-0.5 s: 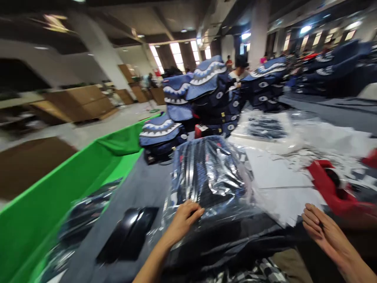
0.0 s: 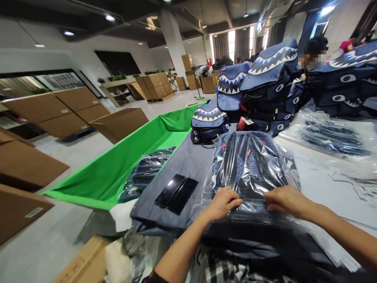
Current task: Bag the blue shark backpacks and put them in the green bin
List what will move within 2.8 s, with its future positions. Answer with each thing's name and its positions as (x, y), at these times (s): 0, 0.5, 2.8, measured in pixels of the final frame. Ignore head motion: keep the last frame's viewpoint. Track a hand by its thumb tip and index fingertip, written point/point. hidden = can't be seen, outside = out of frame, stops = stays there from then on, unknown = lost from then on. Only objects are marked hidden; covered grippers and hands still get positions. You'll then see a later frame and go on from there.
left hand: (241, 200)/(236, 208) (240, 201)/(235, 207) (226, 202)/(221, 203)
right hand: (269, 205)/(272, 206) (276, 186)/(277, 191) unknown

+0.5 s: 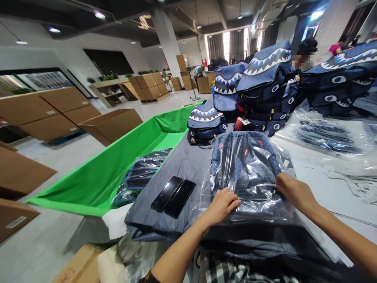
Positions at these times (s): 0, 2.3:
left hand: (240, 202)/(235, 209) (226, 204)/(221, 205)

